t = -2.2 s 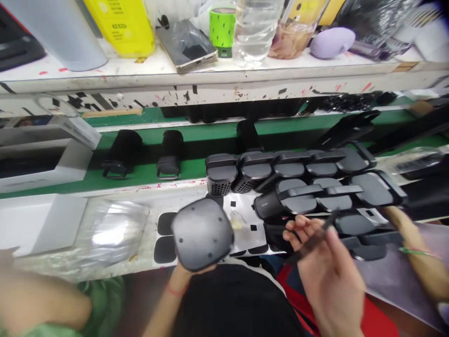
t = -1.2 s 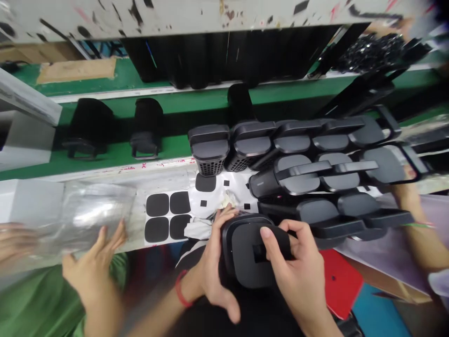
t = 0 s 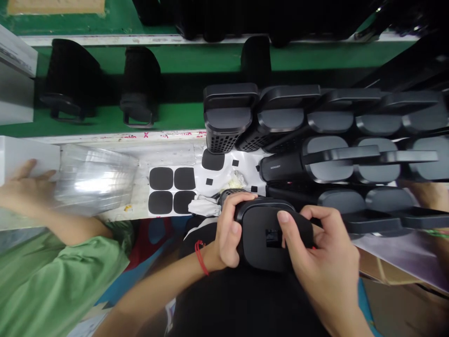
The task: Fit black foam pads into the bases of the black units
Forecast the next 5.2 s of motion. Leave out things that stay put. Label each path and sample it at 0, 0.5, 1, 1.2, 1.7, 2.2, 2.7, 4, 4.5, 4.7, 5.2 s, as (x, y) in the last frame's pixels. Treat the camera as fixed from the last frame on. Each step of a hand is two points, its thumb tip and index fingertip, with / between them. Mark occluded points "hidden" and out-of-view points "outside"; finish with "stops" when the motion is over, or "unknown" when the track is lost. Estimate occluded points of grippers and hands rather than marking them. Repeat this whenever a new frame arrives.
black speaker unit with handle: (262, 232) (263, 235) (262, 234) (263, 234) (263, 233) (262, 232) (264, 224) (268, 239) (267, 243) stops
black foam pad with square cutout: (274, 239) (275, 241) (274, 238) (274, 238) (275, 237) (274, 234) (274, 228) (268, 241) (268, 245) stops
left hand: (237, 227)/(252, 200) (236, 227)/(252, 200) (238, 226)/(252, 200) (239, 226)/(253, 199) (255, 241)/(254, 199) (253, 233)/(254, 196) (261, 238)/(253, 191) (261, 209)/(264, 205) (252, 246)/(260, 203) (264, 273)/(262, 205) (257, 216)/(258, 212)
right hand: (279, 213)/(298, 221) (280, 215)/(298, 223) (279, 213)/(298, 221) (278, 212)/(297, 220) (278, 212)/(296, 219) (277, 213)/(294, 215) (285, 245)/(296, 214) (289, 214)/(273, 204) (285, 264)/(290, 206) (281, 271)/(288, 207) (288, 227)/(275, 209)

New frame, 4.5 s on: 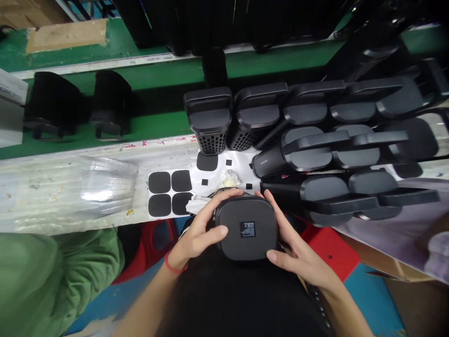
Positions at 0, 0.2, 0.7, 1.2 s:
left hand: (230, 230)/(239, 192) (243, 254)/(240, 194) (235, 203)/(238, 201) (235, 193)/(235, 195)
right hand: (265, 247)/(269, 194) (261, 254)/(268, 195) (266, 212)/(257, 198) (259, 192)/(250, 193)

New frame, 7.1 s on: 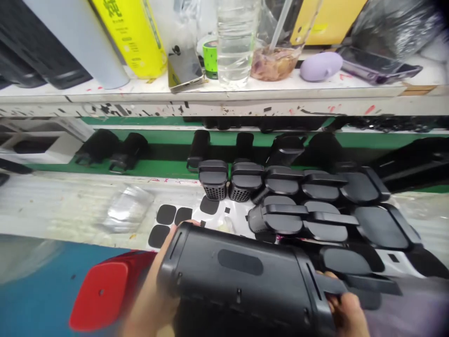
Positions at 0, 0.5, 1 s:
black speaker unit with handle: (242, 278) (212, 256) (194, 253)
left hand: (181, 224)/(202, 226) (165, 240)/(184, 220) (131, 220)/(153, 213)

